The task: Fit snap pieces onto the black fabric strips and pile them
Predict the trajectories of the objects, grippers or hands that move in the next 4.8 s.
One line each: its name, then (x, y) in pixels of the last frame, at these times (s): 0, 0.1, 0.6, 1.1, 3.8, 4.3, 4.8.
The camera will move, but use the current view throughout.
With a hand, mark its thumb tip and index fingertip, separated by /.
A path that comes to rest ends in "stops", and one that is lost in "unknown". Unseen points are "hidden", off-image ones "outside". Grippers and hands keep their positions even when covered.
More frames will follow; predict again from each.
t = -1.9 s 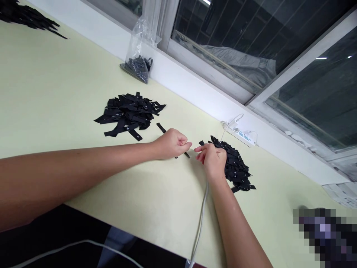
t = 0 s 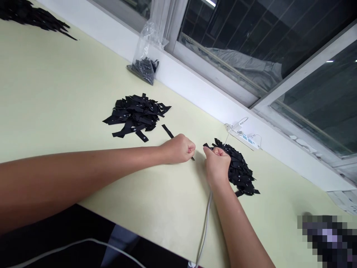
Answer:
black fabric strip: (192, 158) (192, 158) (185, 150) (193, 144) (205, 216) (211, 176) (215, 144)
left hand: (192, 152)/(181, 151) (191, 144)/(179, 144) (191, 137)/(192, 137) (189, 151)/(190, 150) (186, 157)/(185, 157) unknown
right hand: (206, 146)/(220, 158) (206, 144)/(216, 157) (189, 156)/(191, 154) (197, 149)/(200, 150) (220, 226)/(219, 220) unknown

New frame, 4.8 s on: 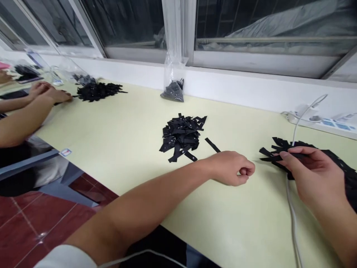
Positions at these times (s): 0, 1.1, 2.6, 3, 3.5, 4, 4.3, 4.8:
black fabric strip: (289, 155) (262, 155) (256, 155) (253, 149) (248, 142) (250, 145) (249, 146) (259, 161)
small black snap piece: (245, 159) (245, 159) (245, 159) (245, 159) (245, 159) (252, 163) (253, 161) hidden
left hand: (245, 179)/(244, 180) (259, 155)/(259, 156) (257, 156)/(261, 157) (253, 150)/(251, 151) (248, 143)/(247, 145) (251, 145)/(249, 148) (249, 147)/(249, 149) (261, 164)/(263, 166)
right hand: (276, 152)/(286, 149) (265, 158)/(266, 151) (262, 159)/(268, 150) (264, 158)/(268, 149) (253, 164)/(244, 159) (256, 167)/(254, 170) (258, 167)/(255, 166) (263, 158)/(266, 157)

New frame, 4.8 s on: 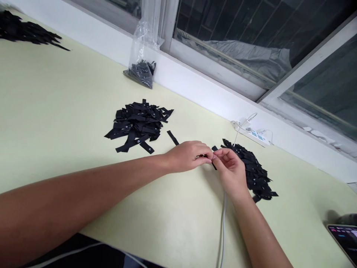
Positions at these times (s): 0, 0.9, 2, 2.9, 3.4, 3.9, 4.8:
black fabric strip: (209, 158) (207, 154) (238, 153) hidden hidden hidden hidden
black fabric strip: (173, 138) (173, 138) (173, 138) (173, 138) (173, 138) (179, 146) (207, 156)
left hand: (209, 160)/(211, 163) (206, 156)/(205, 157) (204, 150)/(206, 150) (203, 153)/(206, 153) (173, 139)/(177, 137) (175, 145)/(175, 142) (203, 158)/(209, 153)
right hand: (212, 155)/(214, 154) (207, 159)/(212, 155) (240, 153)/(240, 154) (256, 159)/(264, 158) (256, 161)/(268, 156) (254, 158)/(260, 154) (209, 159)/(208, 158)

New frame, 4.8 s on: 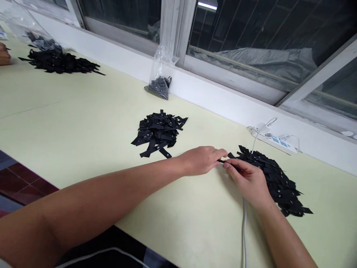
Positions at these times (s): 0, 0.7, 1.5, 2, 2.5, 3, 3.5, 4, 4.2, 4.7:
black fabric strip: (224, 162) (224, 159) (228, 158) (223, 161) (220, 161) (219, 159) (218, 161) (225, 159) (232, 157) (234, 158)
left hand: (220, 164)/(225, 159) (218, 157)/(223, 157) (220, 158)/(223, 152) (218, 164)/(222, 169) (215, 163)/(220, 169) (214, 161)/(219, 169) (212, 157)/(218, 161) (218, 157)/(217, 158) (217, 151)/(216, 154) (210, 153)/(216, 152)
right hand: (225, 166)/(224, 164) (228, 163)/(227, 160) (228, 160)/(233, 159) (222, 164)/(228, 158) (219, 165)/(222, 158) (219, 163)/(221, 157) (220, 161)/(223, 160) (227, 159)/(228, 158) (237, 157)/(237, 156) (237, 157)/(236, 156)

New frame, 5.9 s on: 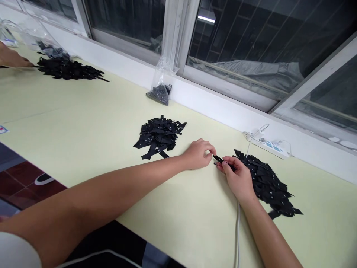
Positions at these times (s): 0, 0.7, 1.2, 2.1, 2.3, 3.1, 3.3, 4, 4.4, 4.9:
black fabric strip: (223, 162) (220, 161) (221, 161) (221, 163) (221, 163) (213, 144) (214, 145) (215, 149) (217, 149) (223, 170)
small black snap piece: (215, 163) (215, 163) (215, 163) (215, 163) (215, 163) (215, 163) (208, 161) (213, 170) hidden hidden
left hand: (210, 155)/(215, 157) (215, 161)/(214, 164) (217, 156)/(218, 156) (218, 163)/(218, 164) (217, 162)/(218, 162) (209, 142)/(211, 142) (210, 144)/(212, 144) (212, 148)/(213, 148) (213, 148)/(215, 148) (221, 165)/(223, 170)
right hand: (221, 161)/(222, 159) (221, 161)/(223, 160) (223, 162)/(224, 161) (220, 163)/(221, 163) (219, 164)/(221, 162) (215, 166)/(209, 160) (215, 167)/(209, 164) (218, 171)/(217, 174) (220, 170)/(221, 168) (229, 160)/(234, 159)

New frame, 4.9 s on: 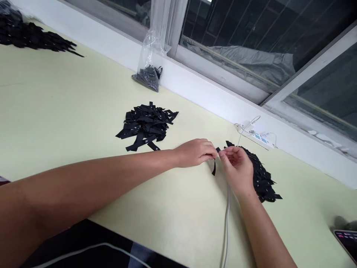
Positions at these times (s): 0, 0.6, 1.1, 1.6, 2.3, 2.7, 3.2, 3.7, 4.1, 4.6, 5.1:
black fabric strip: (215, 162) (213, 161) (213, 157) (213, 154) (219, 150) (217, 150) (265, 164) hidden hidden hidden hidden
small bunch of black fabric strips: hidden hidden hidden hidden hidden hidden hidden hidden (169, 117) (169, 117) (187, 127)
left hand: (213, 157)/(215, 162) (212, 156)/(213, 158) (211, 155)/(213, 157) (210, 155)/(213, 157) (212, 150)/(212, 151) (214, 151)/(212, 151) (213, 147)/(212, 147) (212, 153)/(212, 149) (209, 152)/(210, 149) (193, 139)/(184, 129) (190, 142)/(194, 145)
right hand: (221, 152)/(226, 151) (216, 156)/(218, 154) (213, 157)/(217, 154) (212, 157)/(217, 154) (219, 152)/(221, 151) (223, 151)/(222, 150) (266, 165)/(265, 164) (268, 163)/(273, 161) (260, 164)/(259, 166) (259, 162)/(256, 162) (252, 159)/(250, 158)

